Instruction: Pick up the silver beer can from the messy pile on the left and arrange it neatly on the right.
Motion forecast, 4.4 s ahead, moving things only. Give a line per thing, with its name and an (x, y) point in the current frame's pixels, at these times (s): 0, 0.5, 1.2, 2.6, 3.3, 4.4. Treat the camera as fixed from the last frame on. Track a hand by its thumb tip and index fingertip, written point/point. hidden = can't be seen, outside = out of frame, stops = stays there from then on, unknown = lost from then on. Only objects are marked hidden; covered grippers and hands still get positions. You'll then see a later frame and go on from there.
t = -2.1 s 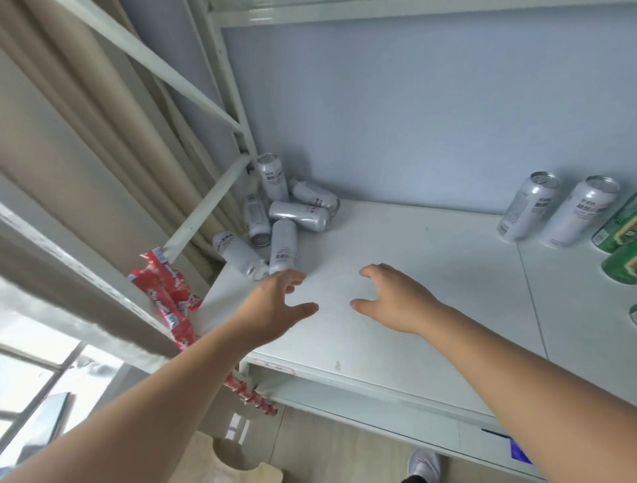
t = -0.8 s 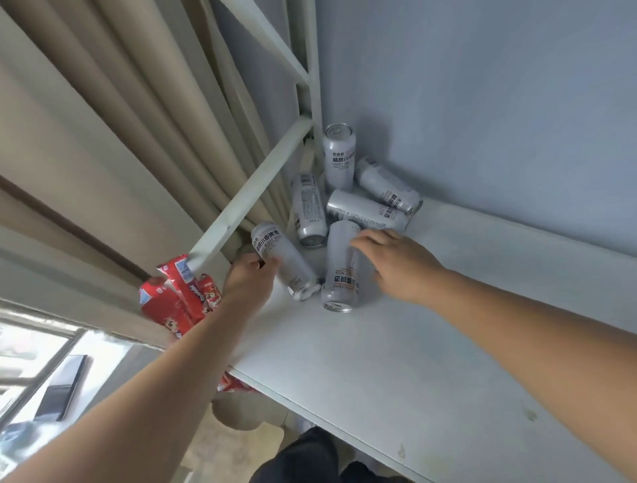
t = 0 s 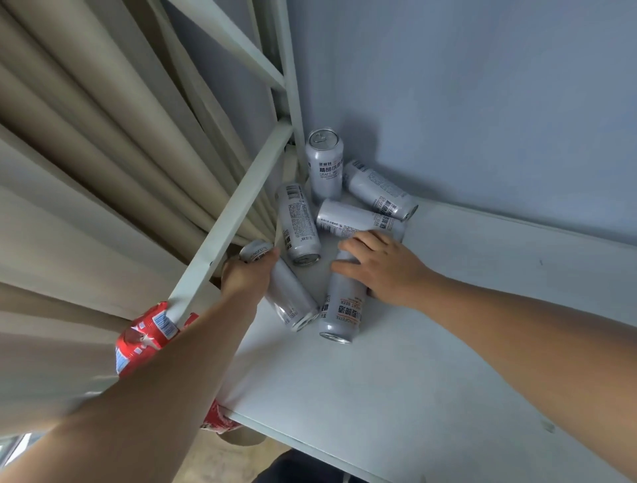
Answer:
silver beer can: (282, 287) (298, 283) (349, 377) outside outside outside
silver beer can: (344, 295) (371, 292) (447, 342) outside outside outside
left hand: (275, 244)/(251, 258) (313, 257)/(288, 250) (381, 393)/(351, 330) outside outside outside
right hand: (372, 273)/(344, 263) (388, 312)/(387, 270) (410, 380)/(447, 353) outside outside outside

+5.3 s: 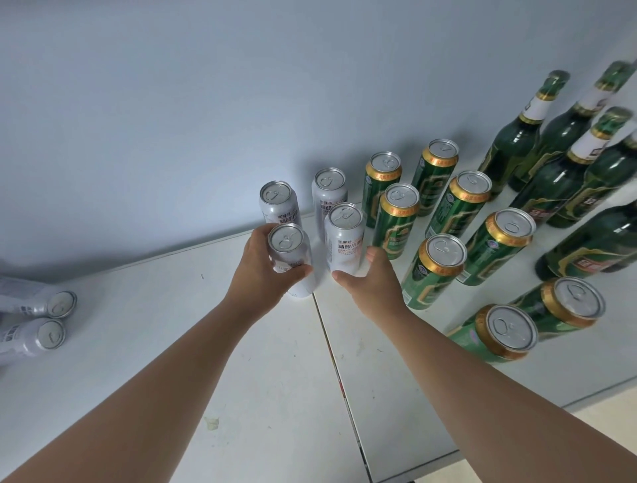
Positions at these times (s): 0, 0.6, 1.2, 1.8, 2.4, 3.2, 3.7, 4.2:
silver beer can: (30, 340) (30, 340) (30, 340) (30, 340) (30, 340) (30, 340) (8, 341) (17, 340)
left hand: (308, 268)/(282, 230) (284, 296)/(247, 251) (204, 399)/(183, 356) outside outside outside outside outside
right hand: (335, 271)/(369, 246) (333, 295)/(363, 271) (273, 375)/(298, 334) outside/(203, 443) outside outside/(20, 372) outside outside

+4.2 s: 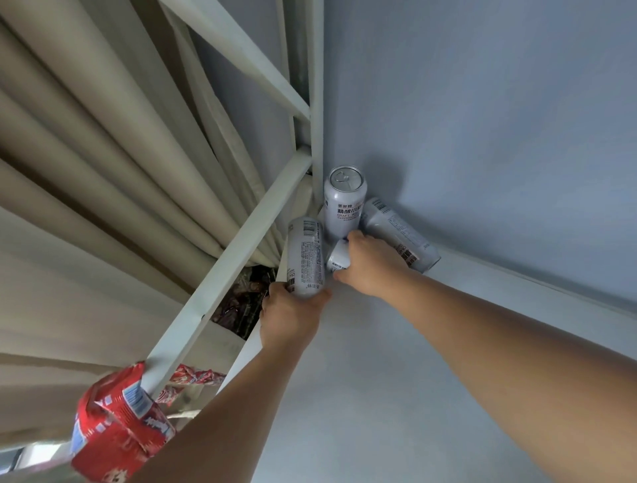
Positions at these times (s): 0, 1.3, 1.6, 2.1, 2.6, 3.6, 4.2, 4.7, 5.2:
silver beer can: (306, 256) (354, 296) (440, 330) outside outside outside outside outside outside
silver beer can: (350, 259) (476, 341) (614, 427) outside outside outside outside outside outside
left hand: (335, 285)/(296, 291) (374, 320)/(335, 308) (473, 366)/(418, 357) outside outside outside outside outside outside
right hand: (335, 272)/(353, 246) (536, 384)/(483, 366) outside/(537, 428) outside outside outside outside outside outside

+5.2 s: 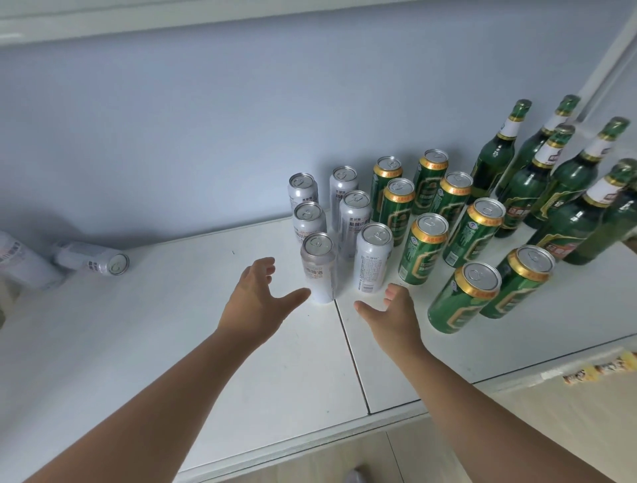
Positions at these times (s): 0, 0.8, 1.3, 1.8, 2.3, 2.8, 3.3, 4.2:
silver beer can: (26, 263) (26, 263) (26, 263) (26, 263) (26, 260) (43, 264) (37, 265) (84, 285)
silver beer can: (93, 259) (93, 259) (93, 259) (93, 259) (90, 257) (114, 261) (109, 256) (153, 259)
left hand: (305, 288)/(270, 256) (74, 382)/(63, 354) (15, 338)/outside outside (21, 269)/outside (55, 273)/(29, 274) (46, 281)/(26, 279) (87, 329)/(67, 316)
right hand: (357, 303)/(387, 287) (173, 377)/(209, 349) (144, 338)/(171, 314) (108, 305)/(128, 290) (68, 266)/(78, 261) (95, 276)/(121, 257) (80, 264)/(98, 245) (86, 260)/(110, 225)

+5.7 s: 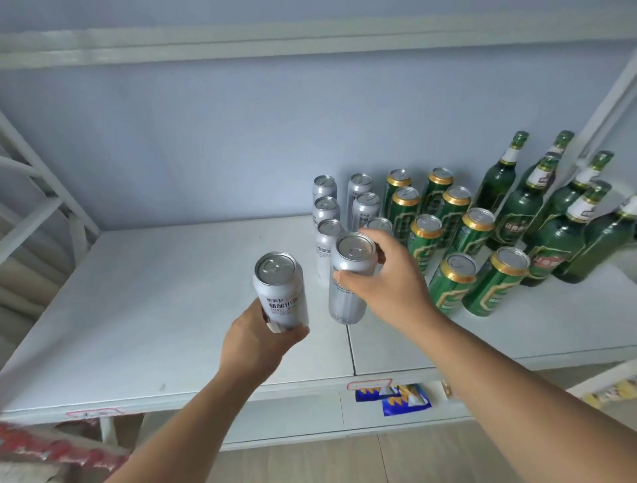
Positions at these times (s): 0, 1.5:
silver beer can: (281, 293) (339, 297)
silver beer can: (351, 278) (393, 277)
left hand: (304, 326)/(285, 315) (358, 324)/(336, 307)
right hand: (339, 274)/(350, 240) (377, 292)/(393, 258)

